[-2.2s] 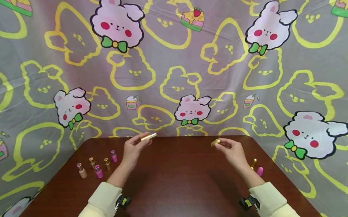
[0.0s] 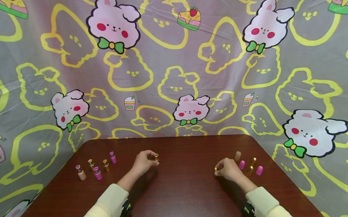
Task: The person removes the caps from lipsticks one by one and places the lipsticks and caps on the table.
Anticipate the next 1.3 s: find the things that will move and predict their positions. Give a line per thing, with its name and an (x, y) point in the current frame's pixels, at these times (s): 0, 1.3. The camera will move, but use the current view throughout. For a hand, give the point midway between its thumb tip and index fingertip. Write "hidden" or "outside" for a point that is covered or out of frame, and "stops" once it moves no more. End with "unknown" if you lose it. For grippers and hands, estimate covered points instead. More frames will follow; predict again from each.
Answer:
gold lipstick tube: (157, 159) (158, 168)
left hand: (157, 161) (159, 172)

